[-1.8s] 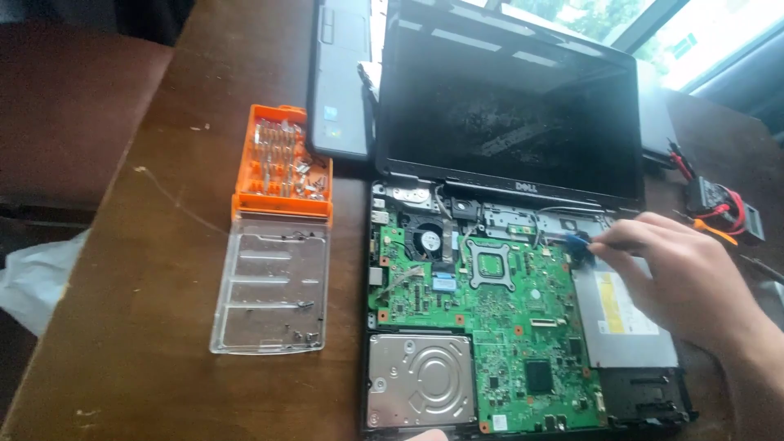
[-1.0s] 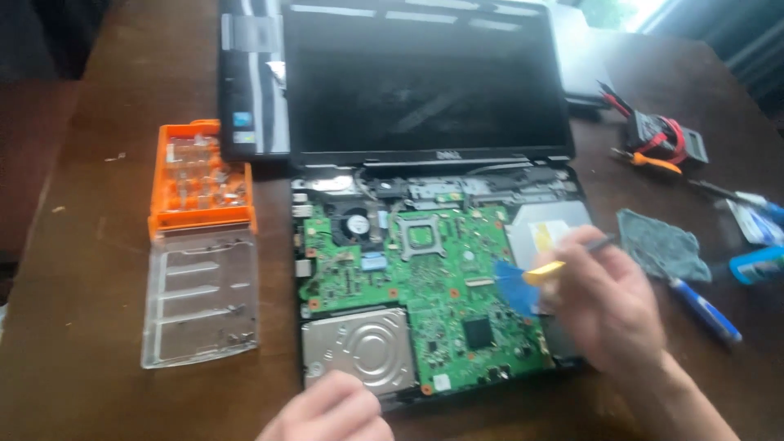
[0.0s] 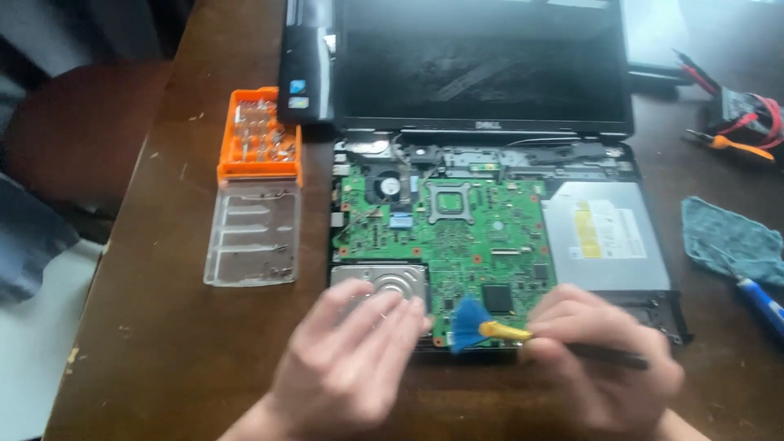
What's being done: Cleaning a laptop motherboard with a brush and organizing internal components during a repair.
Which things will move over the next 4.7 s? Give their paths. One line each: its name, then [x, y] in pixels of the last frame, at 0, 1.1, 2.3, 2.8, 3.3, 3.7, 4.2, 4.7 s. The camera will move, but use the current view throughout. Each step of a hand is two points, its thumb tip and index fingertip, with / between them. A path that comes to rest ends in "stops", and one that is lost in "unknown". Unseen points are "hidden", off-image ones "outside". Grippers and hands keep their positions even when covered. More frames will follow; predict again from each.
small brush with blue bristles and a yellow-black handle: [539, 339] [311, 191] [213, 225] [223, 160] [211, 203] [218, 227] [219, 161] [219, 187]
left hand: [426, 316]/[417, 310] [304, 248]/[191, 188] [296, 255]/[209, 184] [295, 248]/[199, 184] [296, 254]/[219, 189] [298, 257]/[207, 188] [296, 247]/[200, 187] [296, 248]/[199, 186]
right hand: [538, 347]/[539, 331] [288, 211]/[297, 213] [199, 219]/[222, 220] [222, 167]/[229, 166] [204, 202]/[223, 204] [203, 223]/[223, 227] [218, 167]/[228, 168] [218, 197]/[225, 199]

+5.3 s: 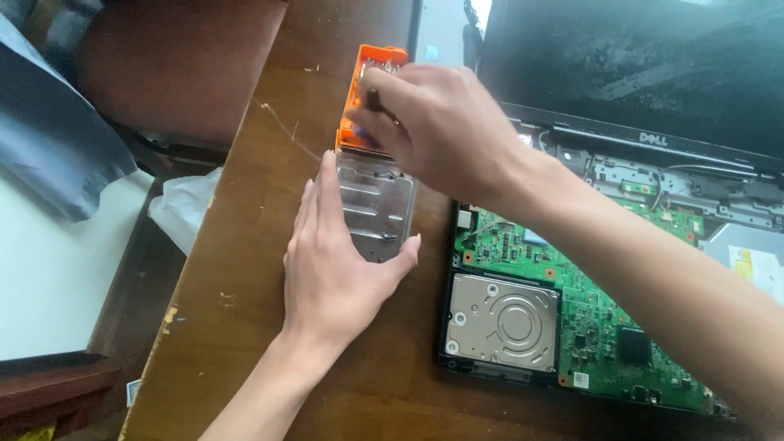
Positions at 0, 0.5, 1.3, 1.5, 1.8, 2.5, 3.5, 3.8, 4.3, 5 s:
small brush with blue bristles and a yellow-black handle: [369, 113] [363, 181] [349, 209] [352, 173] [355, 120] hidden [348, 192] [353, 213] [375, 112] [371, 124]
left hand: [414, 242]/[324, 155] [414, 247]/[341, 159] [408, 243]/[347, 178] [412, 242]/[330, 136] [411, 239]/[328, 146] [412, 239]/[345, 165] [409, 244]/[334, 144] [408, 242]/[342, 185] [408, 241]/[324, 145] [410, 241]/[324, 146]
right hand: [353, 125]/[383, 130] [338, 184]/[363, 193] [329, 190]/[352, 202] [348, 130]/[348, 137] [349, 133]/[365, 133] [354, 159]/[344, 159] [349, 176]/[345, 176] [336, 193]/[355, 193] [357, 112]/[377, 120] [366, 123]/[374, 131]

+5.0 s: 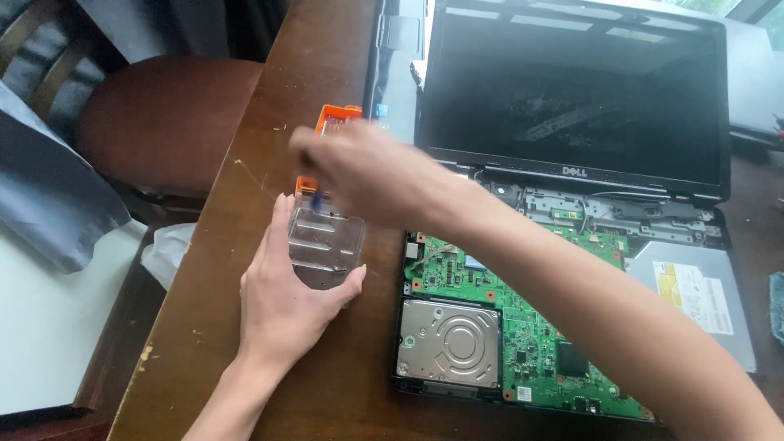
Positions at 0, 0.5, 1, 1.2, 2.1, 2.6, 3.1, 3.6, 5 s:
small brush with blue bristles and a yellow-black handle: [314, 178] [301, 187] [330, 185] [395, 161] [633, 313] [680, 406] [629, 241] [606, 244] [543, 300]
left hand: [361, 273]/[282, 196] [362, 274]/[285, 194] [363, 274]/[279, 197] [363, 266]/[268, 195] [583, 349]/[556, 302] [587, 358]/[556, 372] [458, 261]/[452, 252] [451, 255]/[439, 235] [464, 279]/[447, 280]
right hand: [309, 177]/[316, 183] [295, 192]/[311, 193] [318, 160]/[331, 179] [408, 123]/[398, 151] [661, 278]/[640, 307] [695, 372]/[682, 402] [616, 249]/[624, 244] [591, 250]/[596, 255] [547, 302]/[547, 309]

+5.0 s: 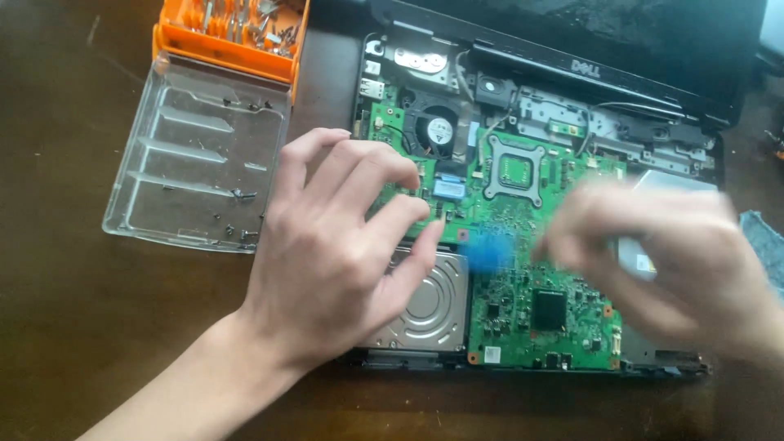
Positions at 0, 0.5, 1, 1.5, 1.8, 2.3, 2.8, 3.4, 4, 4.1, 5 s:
small brush with blue bristles and a yellow-black handle: [545, 250] [573, 227] [574, 211] [505, 378] [513, 320] [583, 330] [604, 220] [629, 332] [645, 277] [649, 339] [686, 150]
right hand: [553, 253]/[547, 261] [600, 207]/[596, 234] [584, 251]/[576, 260] [504, 386]/[502, 378] [516, 345]/[530, 359] [586, 338]/[580, 335] [603, 249]/[615, 260] [632, 334]/[629, 340] [640, 293]/[648, 305] [650, 333]/[649, 340] [703, 169]/[702, 170]

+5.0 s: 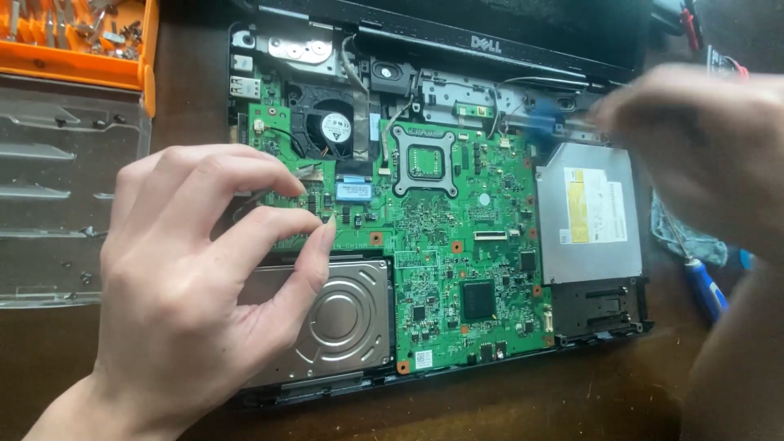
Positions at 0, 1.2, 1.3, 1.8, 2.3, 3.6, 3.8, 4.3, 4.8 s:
small brush with blue bristles and a yellow-black handle: [590, 119] [562, 124] [560, 291] [541, 152] [530, 183] [590, 126] [576, 134] [498, 191] [409, 220]
left hand: [329, 216]/[304, 237] [330, 218]/[306, 236] [330, 219]/[309, 237] [330, 220]/[308, 241] [332, 220]/[307, 238] [333, 220]/[310, 241] [331, 221]/[311, 242] [329, 223]/[306, 241] [122, 205]/[214, 215]
right hand: [608, 136]/[607, 137] [547, 171]/[554, 175] [576, 301]/[580, 308] [543, 167]/[545, 175] [533, 180]/[540, 182] [570, 123]/[586, 138] [556, 133]/[573, 143] [500, 200]/[504, 209] [414, 234]/[418, 248]

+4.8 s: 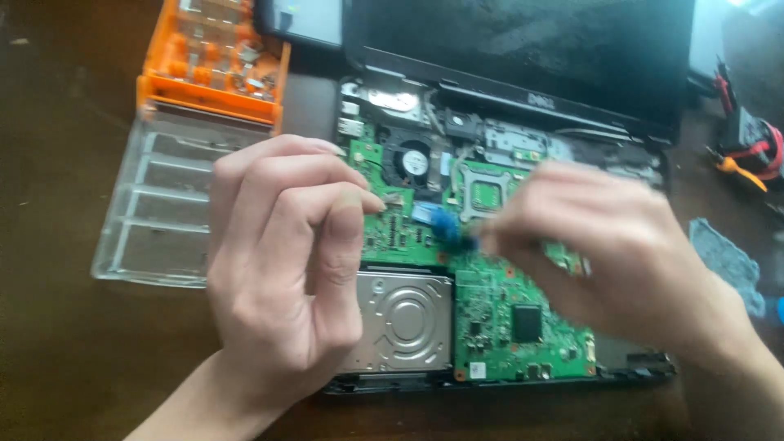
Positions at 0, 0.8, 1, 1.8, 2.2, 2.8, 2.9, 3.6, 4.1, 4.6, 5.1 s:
small brush with blue bristles and a yellow-black handle: [488, 238] [426, 201] [424, 245] [427, 98] [425, 135] [394, 107] [398, 102] [393, 77] [370, 122] [379, 158] [407, 124]
left hand: [347, 204]/[372, 217] [206, 318]/[338, 198] [212, 314]/[340, 198] [404, 223]/[360, 189] [401, 223]/[364, 204] [399, 220]/[359, 203] [397, 219]/[359, 203] [422, 221]/[287, 100] [445, 246]/[303, 112] [446, 252]/[310, 118] [452, 256]/[318, 122]
right hand: [491, 249]/[494, 261] [415, 230]/[412, 224] [415, 253]/[411, 246] [424, 102]/[417, 108] [415, 127]/[421, 137] [393, 106]/[391, 111] [384, 80]/[397, 97] [369, 81]/[388, 93] [353, 119]/[366, 126] [366, 155]/[369, 158] [392, 137]/[394, 137]

